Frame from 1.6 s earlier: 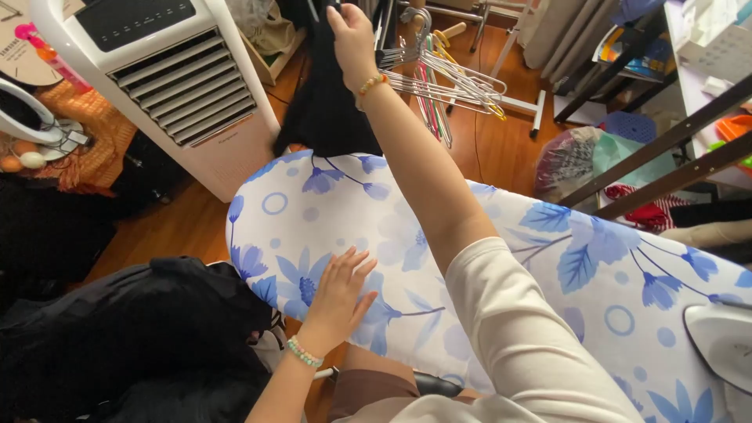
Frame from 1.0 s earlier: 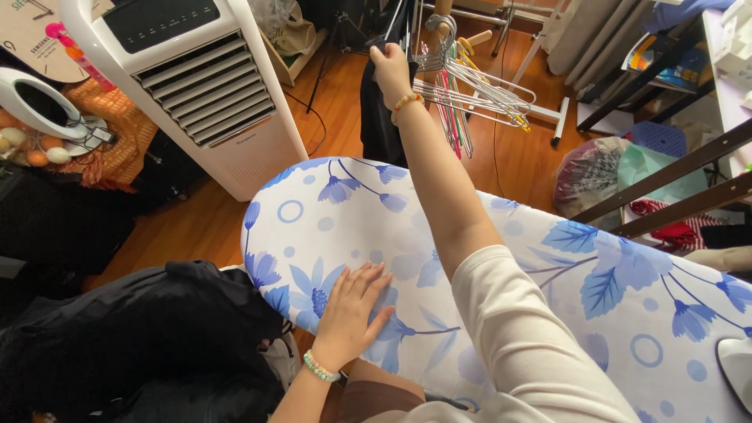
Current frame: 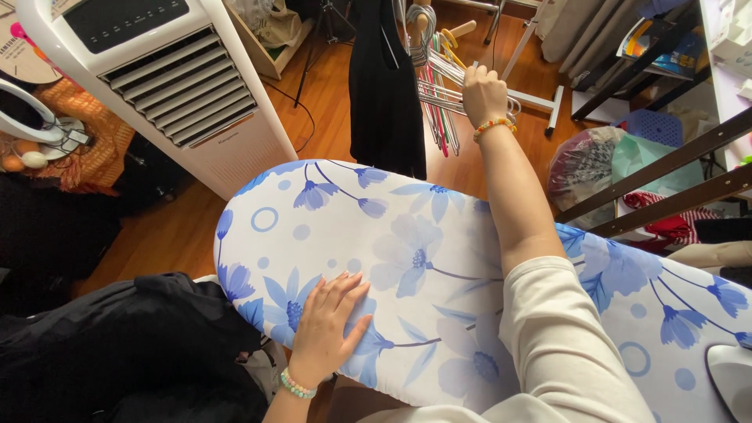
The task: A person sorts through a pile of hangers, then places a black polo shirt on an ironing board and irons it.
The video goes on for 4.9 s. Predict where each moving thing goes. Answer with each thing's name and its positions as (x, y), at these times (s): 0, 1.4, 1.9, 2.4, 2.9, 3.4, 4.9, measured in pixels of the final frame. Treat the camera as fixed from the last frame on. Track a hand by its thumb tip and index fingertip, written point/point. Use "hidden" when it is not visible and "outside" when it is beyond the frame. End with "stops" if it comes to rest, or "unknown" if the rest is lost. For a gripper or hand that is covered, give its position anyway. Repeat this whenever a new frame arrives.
bunch of silver wire hangers: (452, 85) (491, 312) (440, 342) (436, 354) (403, 292) stops
left hand: (369, 316)/(369, 286) (326, 313)/(385, 273) (408, 319)/(440, 316) (420, 315)/(428, 305) (391, 253)/(398, 233) (377, 255)/(394, 233) (400, 267)/(394, 254)
right hand: (476, 78)/(474, 82) (566, 214)/(566, 201) (449, 236)/(463, 236) (459, 249)/(459, 210) (402, 302)/(409, 297) (405, 282)/(406, 290) (426, 270)/(417, 291)

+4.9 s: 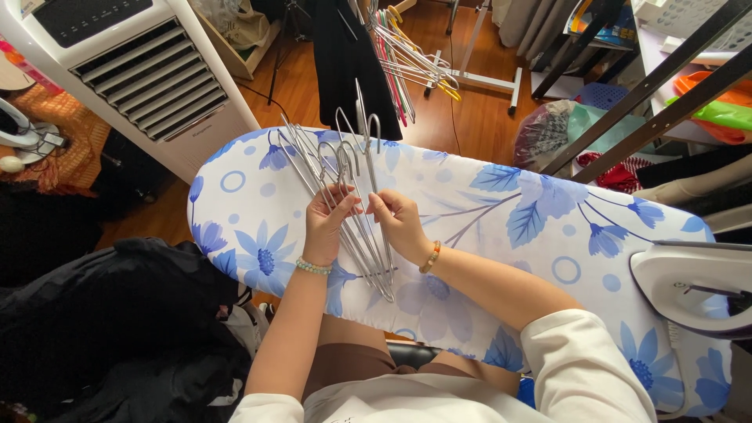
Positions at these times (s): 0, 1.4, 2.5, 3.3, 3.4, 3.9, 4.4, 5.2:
bunch of silver wire hangers: (347, 197) (331, 198) (389, 70) (513, 12) (518, 5) (445, 7) (433, 20) (427, 29)
left hand: (352, 195)/(348, 187) (339, 189)/(344, 175) (346, 164)/(339, 146) (358, 182)/(358, 170) stops
right hand: (373, 195)/(368, 214) (355, 225)/(371, 239) (417, 143)/(411, 150) (543, 36)/(543, 46) (525, 38)/(521, 45) (452, 44)/(456, 50) (445, 59)/(449, 61) (434, 66)/(441, 68)

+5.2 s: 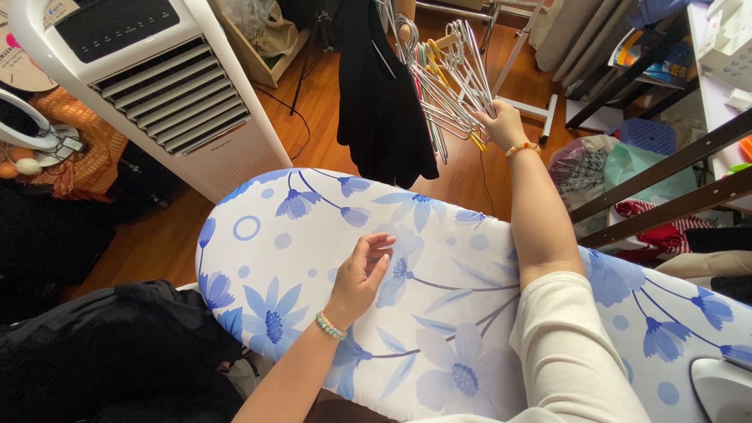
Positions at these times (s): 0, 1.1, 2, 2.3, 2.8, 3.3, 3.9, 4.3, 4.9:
bunch of silver wire hangers: (470, 73) (458, 81) (456, 79) (460, 79) (462, 80) (474, 79) (523, 104) (606, 101) (316, 141)
left hand: (385, 258)/(386, 238) (384, 258)/(387, 239) (384, 259)/(388, 241) (385, 259)/(389, 242) (385, 260)/(389, 242) (386, 260)/(390, 243) (385, 257)/(388, 242) (383, 256)/(387, 241) (315, 254)/(343, 217)
right hand: (474, 113)/(481, 114) (476, 106)/(476, 117) (470, 106)/(475, 114) (472, 107)/(476, 114) (478, 110)/(479, 119) (483, 108)/(492, 118) (557, 114)/(584, 130) (638, 110)/(656, 137) (460, 202)/(458, 216)

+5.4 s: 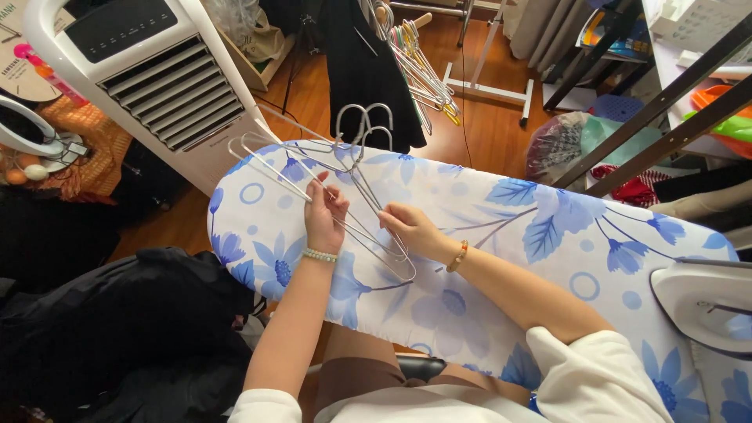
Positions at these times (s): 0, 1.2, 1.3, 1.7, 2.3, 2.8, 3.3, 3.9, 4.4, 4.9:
bunch of silver wire hangers: (341, 188) (379, 162) (385, 163) (352, 188) (341, 198) (339, 200) (343, 211) (353, 241) (362, 234) (350, 204)
left hand: (313, 181)/(325, 173) (310, 181)/(320, 158) (311, 181)/(319, 158) (305, 181)/(319, 161) (305, 188)/(291, 178) (296, 183)/(293, 163) (345, 185)/(354, 172) (380, 197)/(391, 205) (394, 210)/(411, 211) (339, 177)/(346, 182)
right hand: (379, 215)/(381, 226) (433, 165)/(429, 185) (445, 159)/(439, 179) (393, 204)/(393, 223) (380, 226)/(377, 243) (379, 230)/(369, 242) (364, 236)/(358, 231) (372, 208)/(373, 214) (429, 154)/(424, 164) (391, 186)/(385, 189)

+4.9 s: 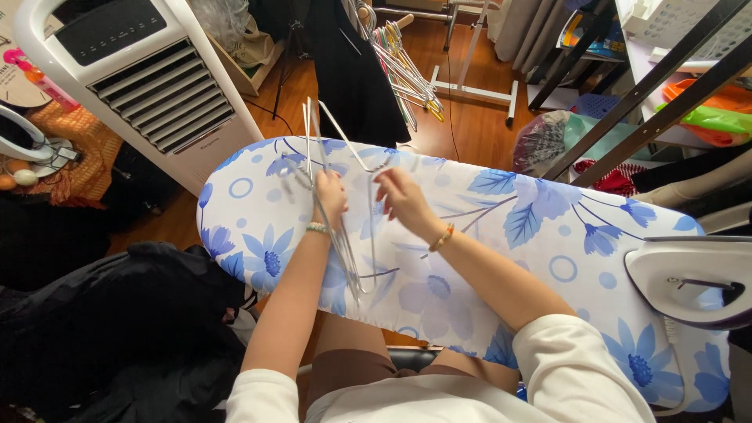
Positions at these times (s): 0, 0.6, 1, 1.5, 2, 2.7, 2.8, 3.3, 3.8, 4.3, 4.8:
bunch of silver wire hangers: (343, 197) (341, 182) (327, 184) (353, 168) (478, 20) (439, 29) (439, 32) (424, 48) (434, 38) (432, 43) (437, 44)
left hand: (331, 172)/(338, 177) (311, 175)/(316, 174) (293, 179)/(300, 179) (307, 171)/(309, 169) (348, 166)/(346, 157) stops
right hand: (381, 177)/(376, 181) (367, 215)/(384, 198) (355, 219)/(358, 217) (398, 181)/(399, 196) (493, 56)/(491, 69) (454, 59)/(459, 68) (453, 61)/(455, 71) (442, 72)/(445, 80) (450, 65)/(447, 75) (445, 67)/(442, 75) (449, 66)/(452, 73)

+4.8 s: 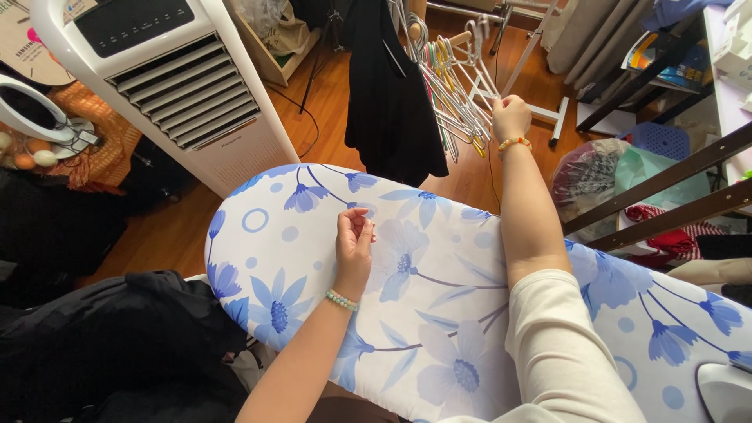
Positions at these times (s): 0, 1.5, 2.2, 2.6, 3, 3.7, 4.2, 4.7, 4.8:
bunch of silver wire hangers: (482, 73) (372, 241) (387, 217) (406, 207) (486, 106) (491, 56) (482, 64) (469, 79) (471, 82)
left hand: (367, 222)/(364, 212) (399, 238)/(411, 248) (362, 221)/(385, 236) (386, 186)/(407, 197) (386, 193)/(373, 155) (395, 240)/(390, 214) stops
right hand: (493, 99)/(495, 107) (434, 319)/(424, 334) (446, 306)/(451, 335) (463, 288)/(468, 326) (517, 211)/(515, 245) (505, 97)/(499, 113) (495, 103)/(491, 118) (485, 111)/(481, 128) (487, 112)/(483, 130)

